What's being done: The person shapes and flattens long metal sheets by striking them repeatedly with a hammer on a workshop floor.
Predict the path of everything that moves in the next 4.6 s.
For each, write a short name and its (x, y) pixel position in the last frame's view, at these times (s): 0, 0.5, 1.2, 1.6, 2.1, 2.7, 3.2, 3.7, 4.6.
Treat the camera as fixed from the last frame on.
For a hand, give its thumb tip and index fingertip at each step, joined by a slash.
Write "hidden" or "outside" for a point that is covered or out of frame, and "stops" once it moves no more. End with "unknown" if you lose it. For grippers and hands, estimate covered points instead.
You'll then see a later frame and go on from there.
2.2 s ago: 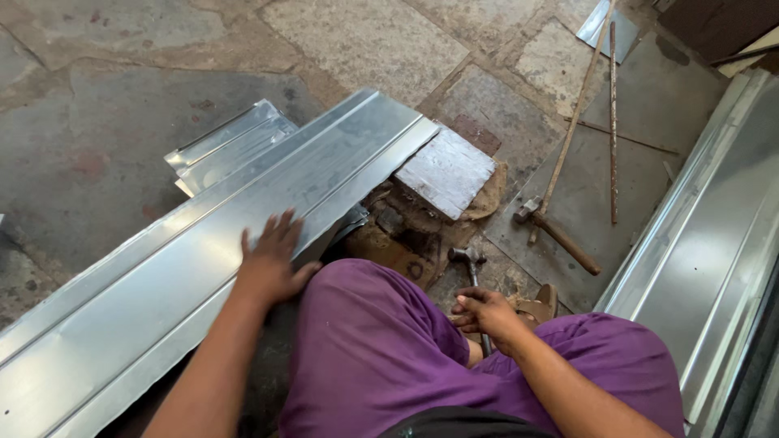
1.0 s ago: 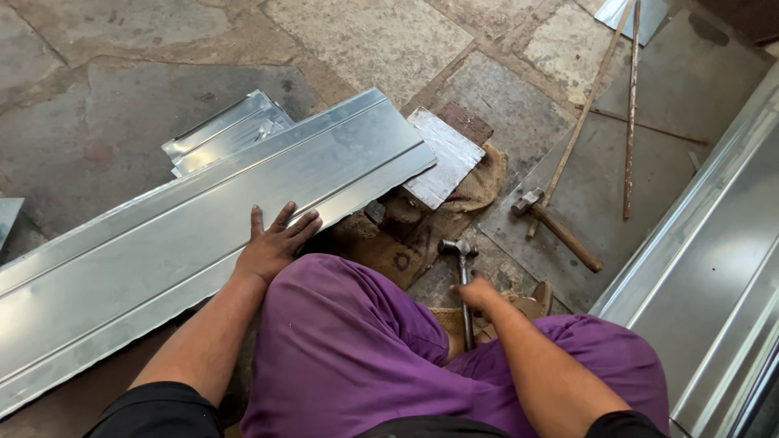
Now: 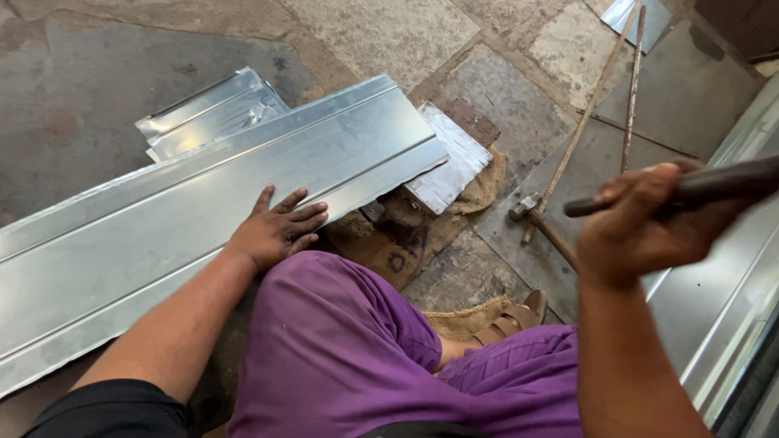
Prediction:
long ribbed metal sheet: (183, 234) (187, 231) (180, 233) (180, 230) (176, 235) (173, 235) (182, 233) (188, 227) (194, 222)
ball-peen hammer with metal handle: (724, 183) (608, 101) (706, 104) (524, 139) (480, 185) (470, 195) (682, 185) (721, 155) (470, 195)
left hand: (314, 238)/(324, 213) (317, 237)/(328, 212) (314, 232)/(338, 205) (319, 233)/(343, 207) (323, 231)/(346, 206) (323, 231)/(345, 205) (326, 227)/(348, 203) (328, 227)/(352, 202) (333, 227)/(359, 201)
right hand: (654, 192)/(686, 173) (552, 164)/(580, 136) (611, 160)/(655, 133) (519, 183)/(533, 159) (487, 204)/(496, 179) (469, 216)/(478, 196) (576, 189)/(563, 194) (646, 172)/(630, 173) (480, 213)/(490, 190)

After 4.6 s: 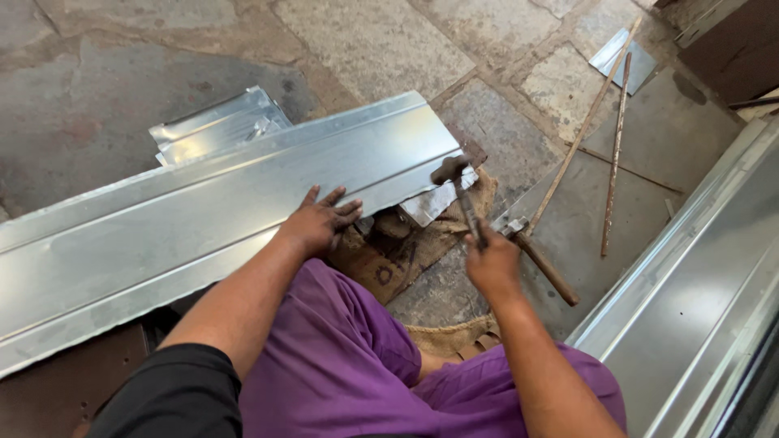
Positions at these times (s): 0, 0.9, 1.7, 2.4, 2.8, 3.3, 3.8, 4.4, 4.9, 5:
long ribbed metal sheet: (204, 221) (213, 219) (219, 223) (228, 216) (227, 216) (226, 224) (225, 217) (218, 215) (223, 216) (226, 218)
ball-peen hammer with metal handle: (466, 209) (672, 137) (683, 231) (544, 220) (668, 198) (527, 170) (468, 206) (447, 215) (495, 209) (457, 213)
left hand: (335, 234)/(362, 211) (342, 231)/(371, 208) (365, 225)/(380, 206) (371, 223)/(392, 204) (374, 224)/(394, 203) (368, 233)/(387, 202) (351, 243)/(373, 203) (348, 233)/(373, 196) (358, 225)/(372, 175) (358, 228)/(372, 176)
right hand: (474, 227)/(485, 206) (612, 193)/(626, 172) (612, 241)/(651, 218) (513, 231)/(517, 225) (591, 214)/(591, 211) (516, 214)/(529, 198) (471, 238)/(485, 218) (459, 245)/(471, 226) (491, 234)/(498, 227) (466, 239)/(480, 222)

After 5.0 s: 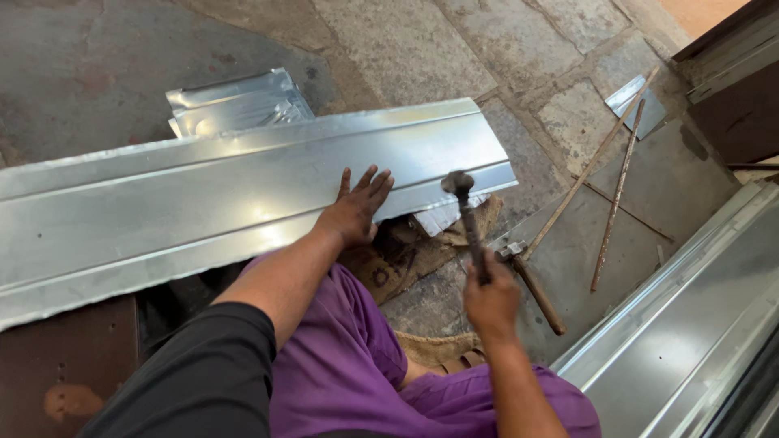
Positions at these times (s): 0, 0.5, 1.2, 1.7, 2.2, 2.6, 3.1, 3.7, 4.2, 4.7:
long ribbed metal sheet: (240, 198) (243, 199) (247, 197) (246, 198) (248, 201) (252, 196) (256, 193) (256, 197) (256, 195) (265, 192)
ball-peen hammer with metal handle: (471, 231) (562, 250) (496, 236) (672, 283) (714, 279) (552, 196) (471, 227) (474, 235) (461, 242) (620, 261)
left hand: (368, 230)/(390, 182) (377, 229)/(396, 178) (391, 236)/(401, 178) (395, 234)/(402, 174) (399, 233)/(403, 172) (402, 231)/(407, 168) (405, 227)/(405, 162) (402, 218)/(406, 159) (402, 205)/(409, 151) (404, 199)/(410, 145)
right hand: (476, 258)/(492, 243) (523, 266)/(525, 256) (498, 265)/(508, 257) (578, 272)/(574, 267) (639, 264)/(632, 262) (534, 247)/(566, 227) (473, 264)/(485, 246) (474, 270)/(485, 254) (478, 262)/(487, 251) (550, 266)/(544, 272)

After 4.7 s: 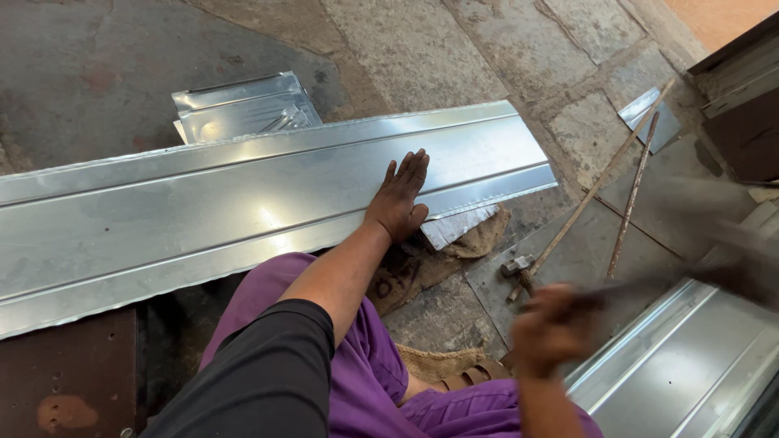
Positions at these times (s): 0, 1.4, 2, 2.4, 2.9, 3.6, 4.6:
long ribbed metal sheet: (278, 198) (260, 213) (267, 194) (286, 200) (289, 202) (303, 196) (320, 192)
ball-peen hammer with metal handle: (645, 286) (595, 273) (653, 295) (652, 203) (502, 221) (572, 196) (508, 245)
left hand: (418, 208)/(425, 154) (369, 230)/(393, 208) (378, 233)/(394, 209) (378, 230)/(397, 207) (380, 229)/(398, 204) (389, 248)/(399, 189) (400, 244)/(409, 182)
right hand: (569, 287)/(563, 292) (553, 264)/(574, 242) (638, 320)/(594, 278) (654, 239)/(605, 245) (506, 240)/(499, 241) (574, 232)/(554, 223) (508, 254)/(507, 243)

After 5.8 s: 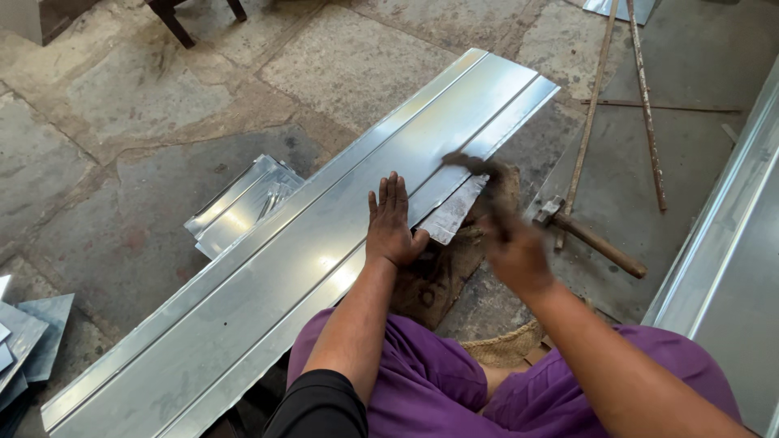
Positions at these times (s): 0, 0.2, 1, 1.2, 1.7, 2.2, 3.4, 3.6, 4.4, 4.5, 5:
long ribbed metal sheet: (326, 231) (322, 234) (328, 228) (331, 226) (324, 230) (325, 226) (317, 243) (314, 244) (314, 244) (314, 245) (324, 241)
ball-peen hammer with metal handle: (492, 201) (473, 188) (669, 159) (502, 208) (458, 221) (615, 148) (466, 187) (647, 70) (537, 190) (460, 226) (520, 215)
left hand: (421, 233)/(397, 178) (421, 233)/(396, 178) (410, 224)/(390, 173) (405, 218)/(385, 172) (397, 249)/(383, 203) (374, 252)/(383, 221) (382, 246)/(390, 216) (383, 245)/(391, 216) (387, 240)/(395, 211) (388, 241)/(396, 212) (394, 256)/(386, 221)
right hand: (481, 212)/(480, 191) (480, 208)/(490, 187) (616, 179)/(625, 146) (489, 221)/(491, 197) (472, 252)/(476, 227) (573, 205)/(572, 212) (475, 216)/(486, 188) (579, 153)/(576, 152) (503, 214)/(509, 211) (472, 235)/(481, 216) (517, 231)/(515, 227)

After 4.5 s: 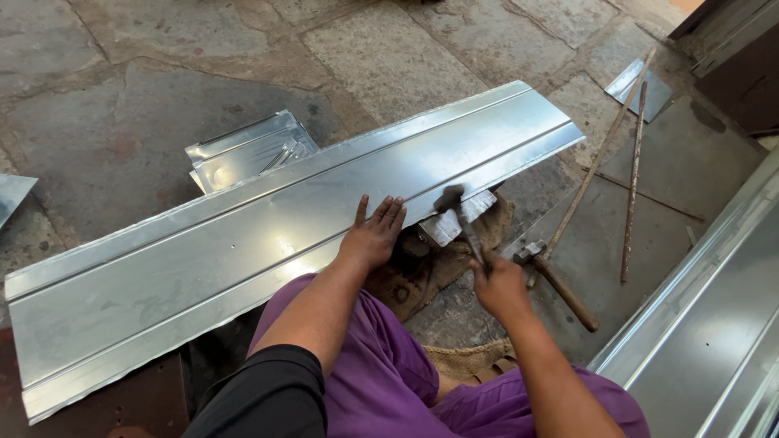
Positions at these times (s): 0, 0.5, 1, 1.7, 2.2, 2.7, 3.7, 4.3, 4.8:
long ribbed metal sheet: (316, 214) (328, 213) (329, 200) (374, 170) (368, 176) (349, 190) (354, 186) stops
ball-peen hammer with metal handle: (467, 234) (519, 240) (520, 252) (511, 239) (510, 244) (505, 247) (517, 249) (512, 238) (503, 234)
left hand: (387, 231)/(402, 207) (389, 247)/(390, 212) (149, 258)/(114, 262) (236, 282)/(263, 295) (217, 283)/(232, 291) (244, 231)/(241, 246) (354, 223)/(353, 222) (368, 227)/(386, 241) (349, 154)/(317, 138)
right hand: (476, 244)/(488, 230) (514, 252)/(510, 250) (510, 256)/(510, 256) (504, 243)/(506, 250) (505, 242)/(504, 250) (498, 241)/(499, 251) (507, 255)/(507, 256) (500, 247)/(500, 249) (496, 251)/(503, 237)

